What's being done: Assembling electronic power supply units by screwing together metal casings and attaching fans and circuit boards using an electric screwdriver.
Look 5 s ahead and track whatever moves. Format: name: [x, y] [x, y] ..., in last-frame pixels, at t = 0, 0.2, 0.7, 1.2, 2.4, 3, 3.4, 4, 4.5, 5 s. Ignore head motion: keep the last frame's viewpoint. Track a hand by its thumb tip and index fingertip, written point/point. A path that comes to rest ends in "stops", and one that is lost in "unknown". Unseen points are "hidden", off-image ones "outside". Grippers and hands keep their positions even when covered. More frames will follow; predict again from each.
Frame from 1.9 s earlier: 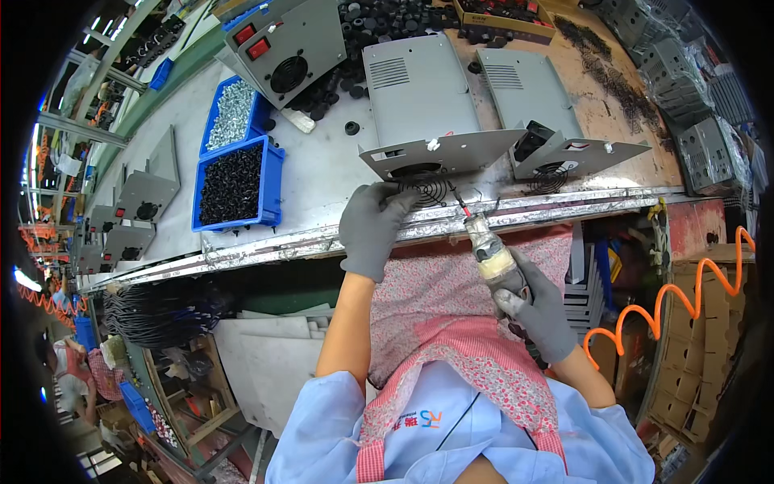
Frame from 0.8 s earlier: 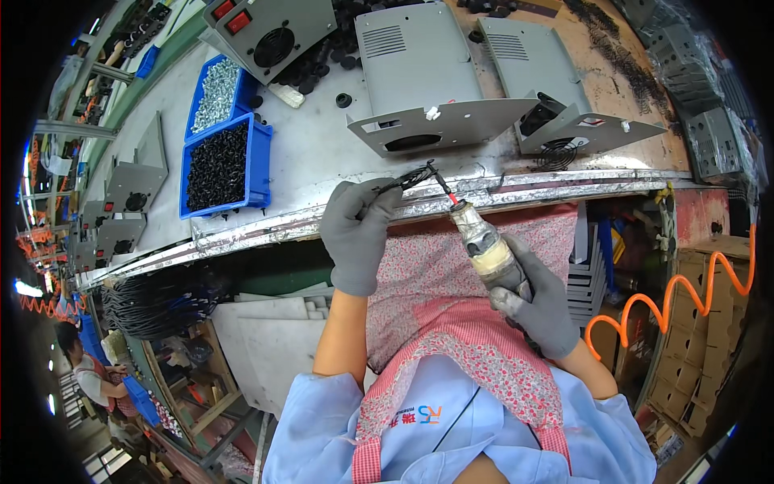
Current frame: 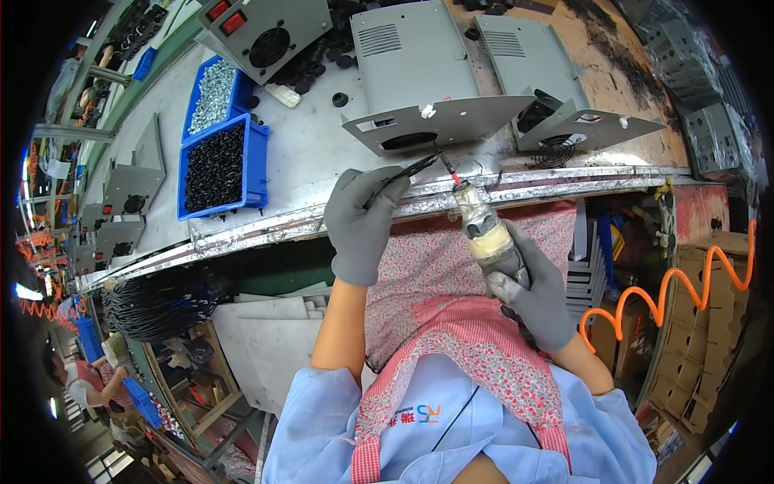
pneumatic screwdriver with taped body: [491, 242] [492, 233] [491, 232] [522, 248] [504, 237] [462, 248] [456, 245] [564, 227] [554, 221] [544, 244]
grey L-shaped metal casing: [418, 75] [418, 75] [415, 77] [407, 100] [414, 98] stops
black wire fan grille: [414, 168] [420, 157] [415, 152] hidden [434, 159] [446, 154] stops
left hand: [402, 187]/[394, 173] [392, 176]/[388, 169] [416, 133]/[429, 122] [439, 143]/[443, 142] [426, 136]/[434, 123] [428, 132]/[437, 124] [423, 134]/[434, 124] [473, 207]/[475, 186] [528, 146]/[515, 128] [491, 161]/[490, 146]
right hand: [494, 282]/[503, 227] [495, 273]/[503, 219] [497, 268]/[507, 216] [519, 280]/[533, 224] [513, 263]/[517, 211] [473, 278]/[471, 221] [464, 275]/[465, 222] [565, 251]/[574, 210] [554, 245]/[569, 205] [545, 266]/[558, 223]

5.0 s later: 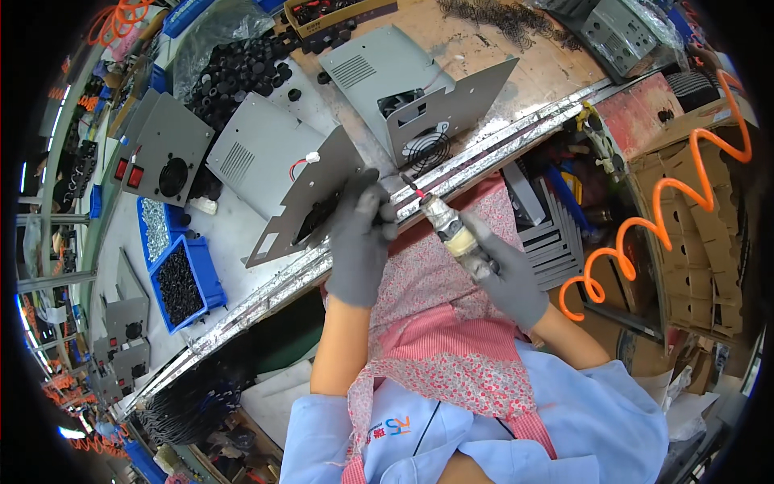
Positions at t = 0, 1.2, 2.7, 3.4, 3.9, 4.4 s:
pneumatic screwdriver with taped body: [460, 242] [419, 292] [346, 267] [386, 287] [371, 299] [390, 300]
left hand: [373, 192]/[376, 175] [323, 250]/[347, 248] [326, 243]/[305, 215] [321, 246]/[303, 217] [324, 240]/[306, 228] [233, 257]/[248, 237]
right hand: [469, 263]/[466, 216] [437, 317]/[422, 269] [376, 273]/[341, 242] [395, 316]/[388, 278] [388, 292]/[380, 309] [400, 317]/[393, 285]

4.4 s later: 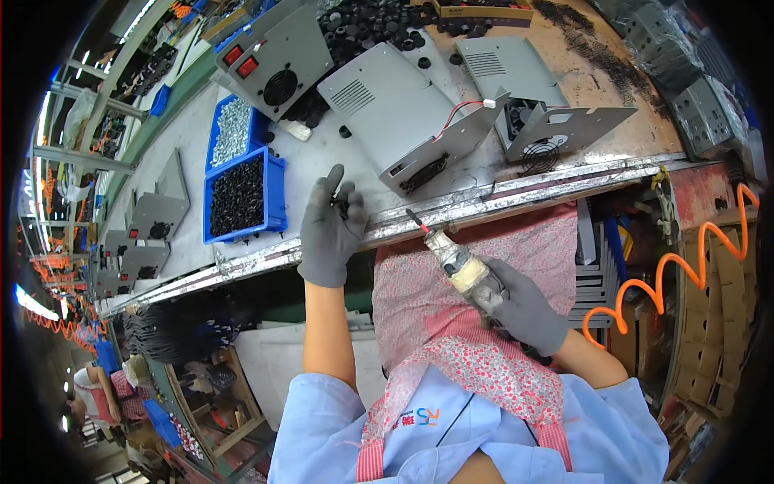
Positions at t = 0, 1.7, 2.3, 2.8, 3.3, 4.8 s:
pneumatic screwdriver with taped body: [469, 275] [458, 280] [466, 257] [458, 253] [457, 268] [458, 272]
left hand: [318, 185]/[341, 172] [385, 214]/[399, 220] [381, 186]/[394, 190] [374, 186]/[394, 195] [371, 213]/[382, 190] [391, 218]/[392, 208]
right hand: [478, 292]/[472, 263] [465, 304]/[463, 267] [471, 275]/[468, 254] [461, 271]/[465, 249] [464, 292]/[465, 259] [465, 292]/[466, 257]

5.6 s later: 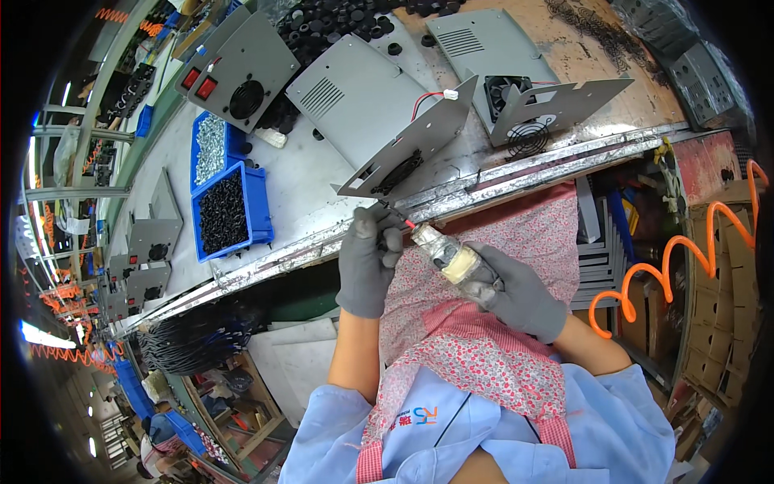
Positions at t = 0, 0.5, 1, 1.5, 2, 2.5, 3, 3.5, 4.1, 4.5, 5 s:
pneumatic screwdriver with taped body: [460, 264] [488, 238] [473, 273] [466, 280] [494, 234] [478, 223] [483, 228] [492, 236] [490, 228] [492, 229] [501, 250]
black wire fan grille: [398, 173] [398, 173] [399, 172] [399, 172] [399, 171] [402, 172] [403, 173] [403, 171] [404, 171] [403, 172] [364, 172]
left hand: [360, 214]/[384, 208] [351, 201]/[358, 201] [382, 205]/[402, 203] [377, 215]/[397, 208] [369, 196]/[357, 178] [405, 189]/[392, 164] [410, 191]/[395, 163] [408, 189]/[392, 164] [409, 189]/[393, 163] [408, 188]/[393, 162] [337, 210]/[348, 190]
right hand: [468, 290]/[466, 250] [491, 259]/[491, 231] [483, 294]/[476, 265] [482, 287]/[463, 280] [501, 249]/[497, 225] [482, 241]/[484, 213] [486, 248]/[490, 222] [497, 261]/[500, 223] [496, 245]/[496, 215] [510, 231]/[488, 233] [510, 270]/[502, 239]

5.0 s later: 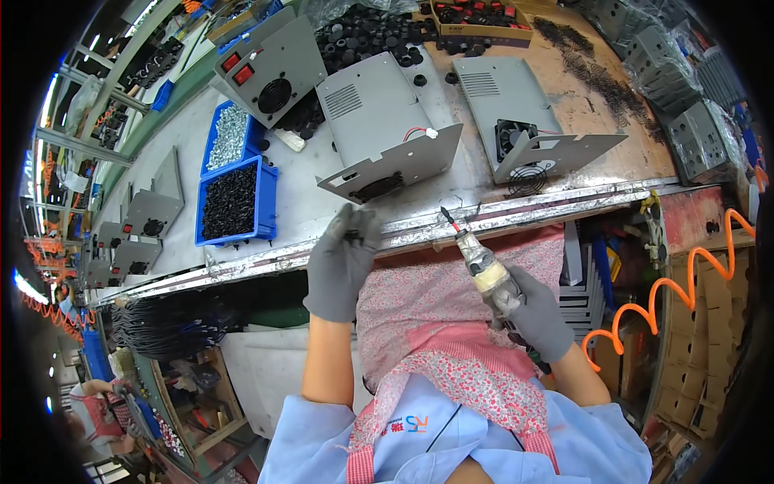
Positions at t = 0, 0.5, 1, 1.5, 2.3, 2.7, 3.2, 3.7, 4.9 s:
pneumatic screwdriver with taped body: [490, 277] [492, 285] [501, 281] [502, 282] [564, 261] [566, 262] [569, 257] [586, 244] [597, 244]
black wire fan grille: [527, 179] [527, 179] [527, 179] [527, 179] [527, 179] [528, 182] [535, 181] [545, 174] [559, 172]
black cooling fan with red wire: [515, 138] [515, 138] [515, 138] [515, 138] [515, 138] [515, 138] [515, 138] [515, 138] [546, 161]
left hand: [343, 220]/[355, 204] [411, 210]/[433, 204] [430, 198]/[444, 204] [451, 193]/[458, 209] [503, 198]/[489, 191] [512, 197]/[503, 195] [513, 198]/[510, 190] [514, 173]/[507, 166] [552, 147]/[548, 159]
right hand: [498, 295]/[492, 268] [499, 311]/[497, 272] [507, 305]/[506, 269] [509, 305]/[507, 270] [565, 281]/[567, 255] [570, 281]/[569, 253] [572, 277]/[574, 246] [586, 263]/[591, 235] [599, 260]/[605, 225]

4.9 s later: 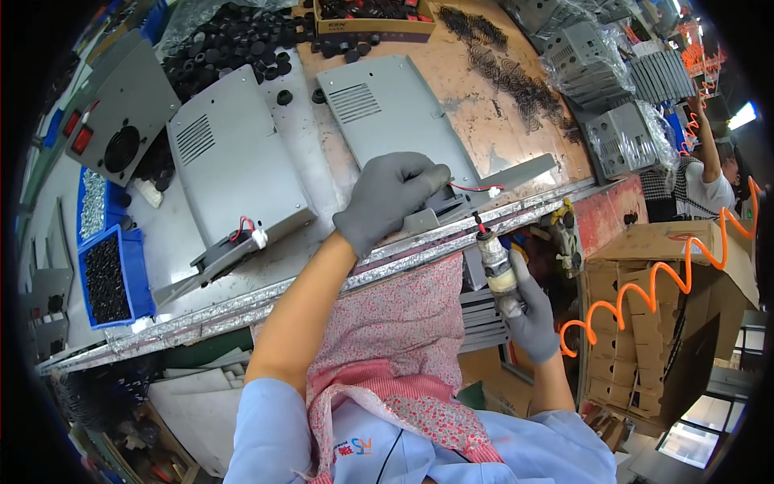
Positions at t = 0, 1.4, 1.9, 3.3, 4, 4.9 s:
pneumatic screwdriver with taped body: [502, 278] [499, 283] [491, 277] [433, 324] [431, 328] [444, 271]
grey L-shaped metal casing: [409, 137] [427, 147] [427, 145] [425, 156] [425, 156] [421, 149]
black wire fan grille: [455, 212] [443, 211] [438, 209] [438, 208] [438, 208] [428, 206]
left hand: [447, 179]/[441, 190] [439, 179]/[443, 177] [428, 173]/[429, 164] [360, 244]/[370, 224] [371, 230]/[380, 247] [394, 232]/[397, 191]
right hand: [505, 297]/[511, 255] [529, 287]/[500, 253] [519, 279]/[494, 246] [443, 346]/[438, 293] [442, 349]/[435, 297] [455, 295]/[458, 253]

